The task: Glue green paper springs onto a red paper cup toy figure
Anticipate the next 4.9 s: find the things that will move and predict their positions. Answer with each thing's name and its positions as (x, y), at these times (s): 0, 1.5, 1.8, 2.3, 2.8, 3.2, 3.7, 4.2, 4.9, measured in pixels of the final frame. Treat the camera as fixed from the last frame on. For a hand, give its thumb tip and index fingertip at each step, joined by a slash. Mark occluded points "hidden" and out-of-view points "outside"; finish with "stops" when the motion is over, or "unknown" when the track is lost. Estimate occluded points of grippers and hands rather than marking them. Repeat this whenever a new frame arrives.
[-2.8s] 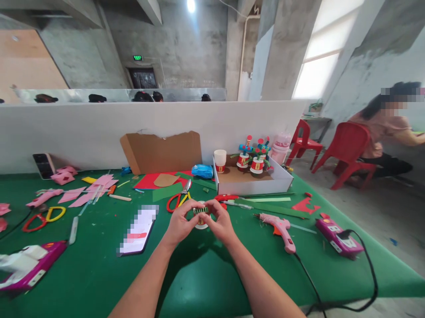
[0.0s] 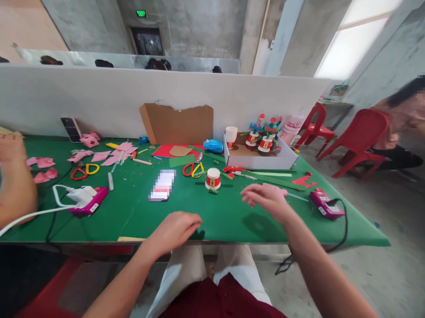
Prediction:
green paper spring: (213, 191) (211, 179) (207, 178) (205, 177) (206, 176) (206, 175) (205, 176) (206, 174) (214, 166)
left hand: (198, 227)/(200, 233) (209, 177)/(207, 177) (207, 178)/(205, 177) (206, 179)/(204, 175) (208, 180)/(207, 176) (207, 179)/(206, 176) (208, 180)/(207, 172) (207, 178)/(206, 175) (213, 164)/(213, 163)
right hand: (242, 191)/(239, 192) (209, 182)/(208, 178) (206, 182)/(209, 175) (207, 182)/(209, 178) (210, 178)/(209, 177) (212, 178)/(211, 173) (211, 179)/(211, 176) (211, 179)/(212, 174) (203, 189)/(202, 195)

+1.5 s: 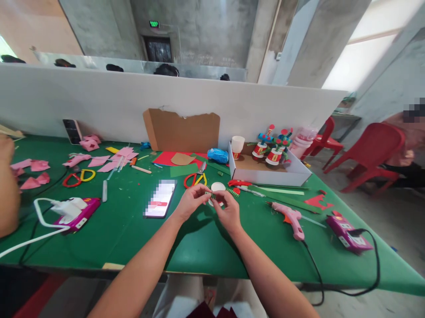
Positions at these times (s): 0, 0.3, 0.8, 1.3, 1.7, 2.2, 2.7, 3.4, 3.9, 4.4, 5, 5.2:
green paper spring: (216, 197) (212, 196) (209, 194) (211, 195) (211, 194) (210, 195) (210, 192) (219, 179) stops
green paper spring: (220, 173) (220, 173) (220, 173) (220, 173) (220, 173) (220, 173) (220, 173) (220, 170) (219, 168) (210, 184) (215, 192) (216, 192)
left hand: (213, 195)/(211, 193) (211, 196)/(208, 193) (210, 197)/(207, 191) (212, 198)/(211, 192) (210, 196)/(210, 193) (212, 198)/(211, 187) (211, 195)/(209, 191) (217, 176)/(217, 174) (220, 170)/(221, 170) (211, 186)/(209, 182) (212, 193)/(216, 190) (213, 194)/(215, 191)
right hand: (212, 199)/(212, 194) (209, 200)/(213, 191) (211, 199)/(213, 195) (214, 196)/(213, 194) (217, 196)/(216, 190) (215, 196)/(215, 192) (215, 196)/(216, 190) (205, 208)/(204, 214) (209, 204)/(207, 210) (222, 192)/(224, 187) (215, 196)/(216, 191) (217, 195)/(218, 191)

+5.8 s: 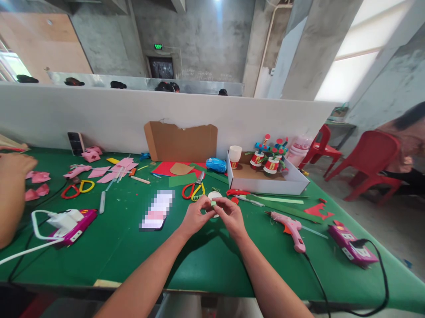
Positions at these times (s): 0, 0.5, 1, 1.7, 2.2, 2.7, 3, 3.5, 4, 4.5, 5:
left hand: (218, 210)/(209, 210) (214, 207)/(212, 201) (215, 206)/(212, 202) (210, 202)/(208, 197) (212, 203)/(209, 199) (214, 206)/(211, 202) (215, 207)/(214, 204) (212, 206)/(215, 202) (212, 206)/(214, 202) (216, 210)/(215, 205) (215, 213)/(215, 207)
right hand: (213, 206)/(212, 201) (215, 206)/(215, 203) (214, 208)/(215, 203) (214, 206)/(218, 199) (215, 206)/(218, 200) (214, 207)/(216, 201) (215, 206)/(217, 203) (214, 207)/(217, 202) (214, 206)/(217, 202) (216, 209)/(218, 204) (295, 235)/(305, 239)

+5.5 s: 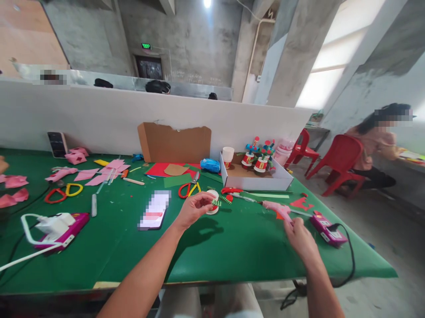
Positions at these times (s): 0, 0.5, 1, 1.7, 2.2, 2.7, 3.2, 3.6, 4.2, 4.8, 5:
pink hot glue gun: (280, 210) (262, 199) (246, 201) (242, 205) (242, 204) (241, 204) (240, 206) (240, 207) (257, 202) (268, 214) (265, 217)
right hand: (284, 221)/(285, 224) (263, 206)/(261, 211) (247, 212)/(243, 213) (243, 216)/(243, 218) (243, 216)/(244, 219) (242, 216)/(244, 220) (243, 218)/(238, 211) (243, 219)/(238, 210) (255, 210)/(253, 213) (266, 218)/(272, 226) (265, 216)/(271, 223)

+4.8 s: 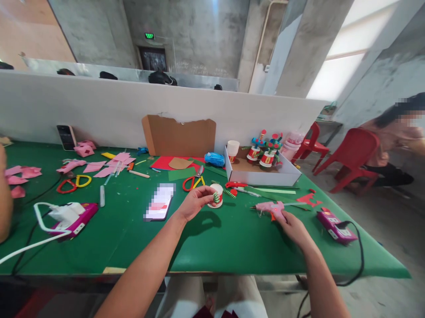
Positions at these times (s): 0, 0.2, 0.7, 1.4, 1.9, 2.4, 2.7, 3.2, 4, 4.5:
green paper spring: (216, 198) (216, 197) (210, 185) (214, 188) stops
left hand: (216, 196)/(215, 194) (217, 196)/(215, 194) (208, 186)/(207, 183) (212, 189)/(211, 185) (209, 186)/(212, 187) stops
right hand: (272, 214)/(277, 222) (271, 212)/(276, 219) (214, 182)/(215, 177) (213, 189)/(215, 186) stops

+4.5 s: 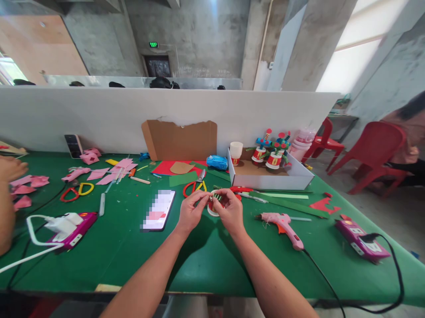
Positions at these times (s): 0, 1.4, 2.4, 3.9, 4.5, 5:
left hand: (209, 196)/(214, 196) (209, 196)/(213, 196) (207, 195)/(210, 194) (203, 195)/(208, 188) (208, 197)/(210, 192) (214, 199)/(210, 192)
right hand: (213, 198)/(214, 194) (213, 198)/(214, 194) (219, 189)/(219, 194) (217, 193)/(220, 189) stops

